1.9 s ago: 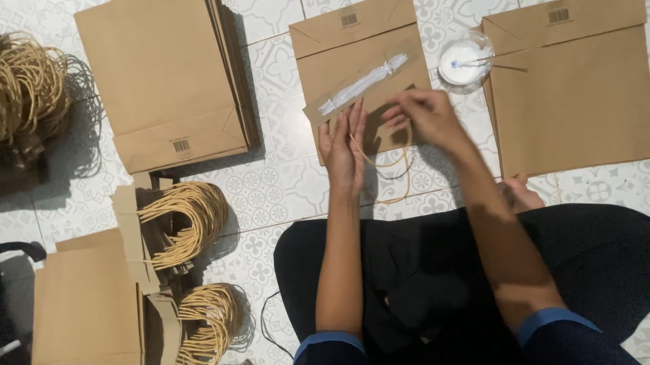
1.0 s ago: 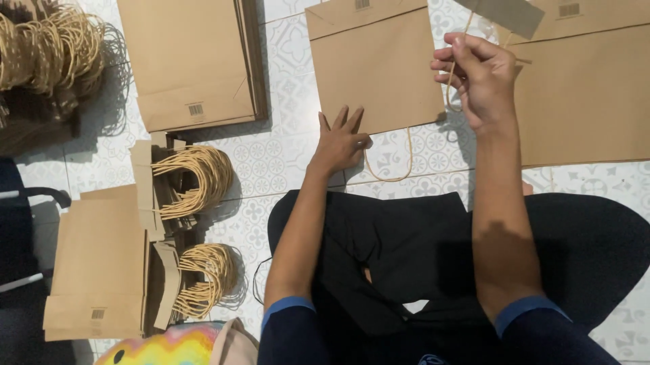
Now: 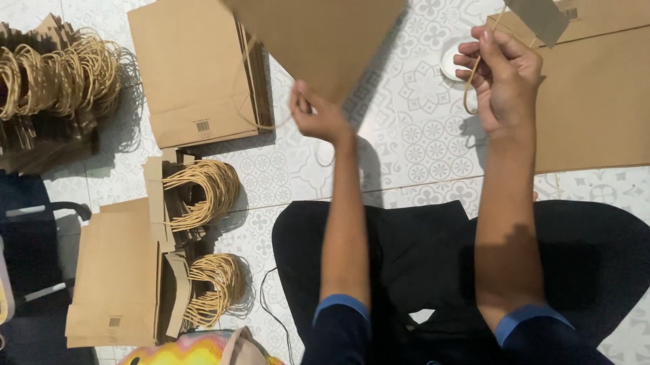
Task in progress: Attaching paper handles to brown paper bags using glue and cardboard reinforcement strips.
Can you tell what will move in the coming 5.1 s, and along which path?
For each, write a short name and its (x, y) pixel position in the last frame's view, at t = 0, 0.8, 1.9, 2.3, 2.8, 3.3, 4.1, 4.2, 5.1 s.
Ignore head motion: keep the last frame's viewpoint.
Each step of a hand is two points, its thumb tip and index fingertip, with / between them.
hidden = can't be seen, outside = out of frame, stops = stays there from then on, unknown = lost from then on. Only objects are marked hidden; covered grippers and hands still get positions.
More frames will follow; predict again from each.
brown paper bag: (317, 35) (384, 40) (347, 44) (335, 50) (333, 56) (340, 68) (346, 78) stops
twisted paper handle with cardboard strip: (513, 43) (514, 28) (495, 33) (508, 38) (392, 129) (381, 118) (382, 123) (379, 123) (384, 134)
left hand: (301, 87)/(298, 82) (354, 115)/(357, 107) (315, 84)/(313, 73) (323, 103)/(319, 86) (322, 102)/(324, 96) (337, 108)/(336, 101) (337, 118)/(338, 115) stops
right hand: (487, 38)/(478, 33) (484, 28)/(476, 22) (459, 52)/(454, 46) (467, 65)/(463, 61) (390, 163)/(386, 166) (368, 145)/(365, 149) (366, 138)/(375, 149) (366, 141)/(374, 147) (416, 126)/(414, 130)

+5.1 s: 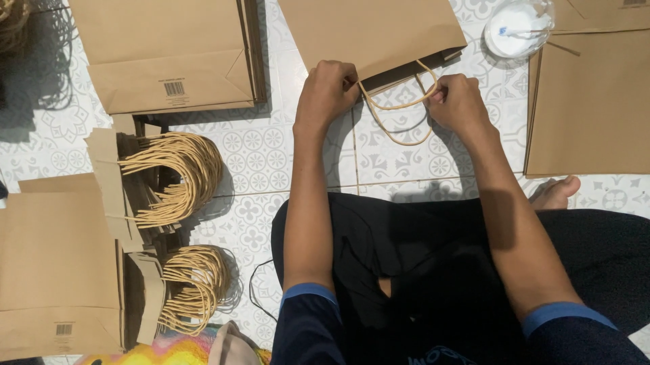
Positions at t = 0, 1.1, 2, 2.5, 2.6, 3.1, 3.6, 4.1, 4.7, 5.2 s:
right hand: (439, 99)/(436, 105) (433, 102)/(431, 103) (431, 102)/(431, 104) (425, 102)/(430, 104) (426, 102)/(431, 103) (428, 100)/(430, 104) (439, 99)/(431, 100) (433, 101)/(429, 102) (438, 88)/(438, 97) (425, 102)/(427, 98)

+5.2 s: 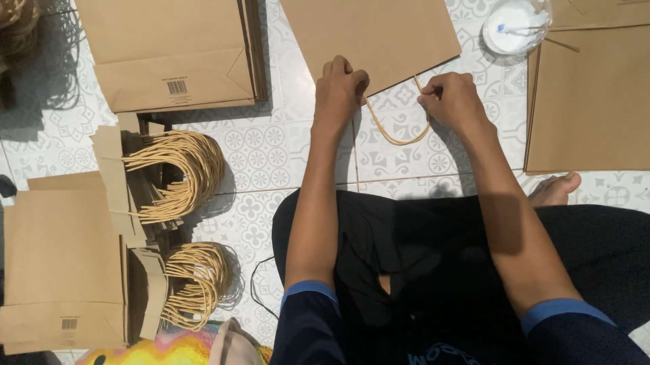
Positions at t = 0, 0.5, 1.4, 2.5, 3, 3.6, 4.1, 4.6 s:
brown paper bag: (370, 39) (398, 29) (384, 10) (394, 3) (394, 9) (395, 18) (397, 17) (389, 21)
twisted paper handle with cardboard strip: (398, 114) (427, 129) stops
left hand: (356, 100)/(363, 91) (373, 107)/(374, 91) (361, 112)/(363, 89) (360, 117)/(355, 79) (360, 118)/(367, 90) (360, 108)/(367, 77) (357, 111)/(367, 77) (359, 115)/(369, 79)
right hand: (426, 101)/(428, 97) (375, 120)/(384, 82) (370, 120)/(371, 84) (360, 121)/(371, 79) (358, 123)/(372, 78) (366, 127)/(373, 79) (384, 115)/(409, 75) (366, 101)/(372, 73)

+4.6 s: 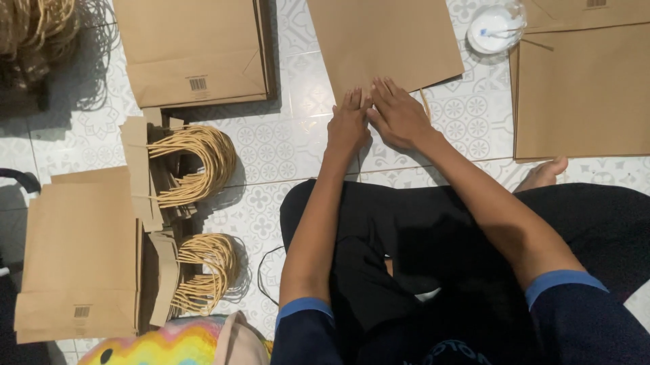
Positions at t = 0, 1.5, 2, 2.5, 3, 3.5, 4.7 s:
brown paper bag: (386, 45) (390, 55) (386, 55) (376, 60) (379, 63) (380, 68) (385, 70)
left hand: (361, 128)/(370, 97) (366, 118)/(370, 97) (362, 123)/(367, 100) (377, 125)/(389, 98) (387, 123)/(397, 98) (392, 125)/(399, 94) (396, 125)/(401, 98)
right hand: (367, 111)/(372, 89) (377, 104)/(376, 83) (403, 104)/(404, 85) (409, 113)/(407, 96) (413, 107)/(415, 89) (413, 121)/(416, 101) (418, 123)/(421, 111)

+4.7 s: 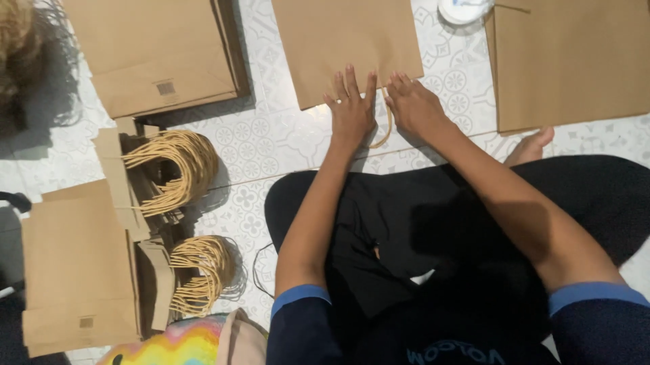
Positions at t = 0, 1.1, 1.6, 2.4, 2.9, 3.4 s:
brown paper bag: (348, 45) (344, 48) (346, 52) (371, 49) (362, 39) (364, 21)
twisted paper handle with cardboard strip: (381, 124) (381, 124) (381, 124) (381, 124) (373, 127) (366, 120)
left hand: (371, 102)/(371, 72) (371, 106)/(370, 78) (336, 106)/(327, 84) (354, 122)/(348, 89) (324, 92)/(305, 72) (299, 61)/(294, 44)
right hand: (388, 97)/(390, 84) (381, 96)/(381, 77) (382, 91)/(385, 80) (370, 107)/(366, 88) (419, 73)/(430, 46) (435, 25)/(436, 12)

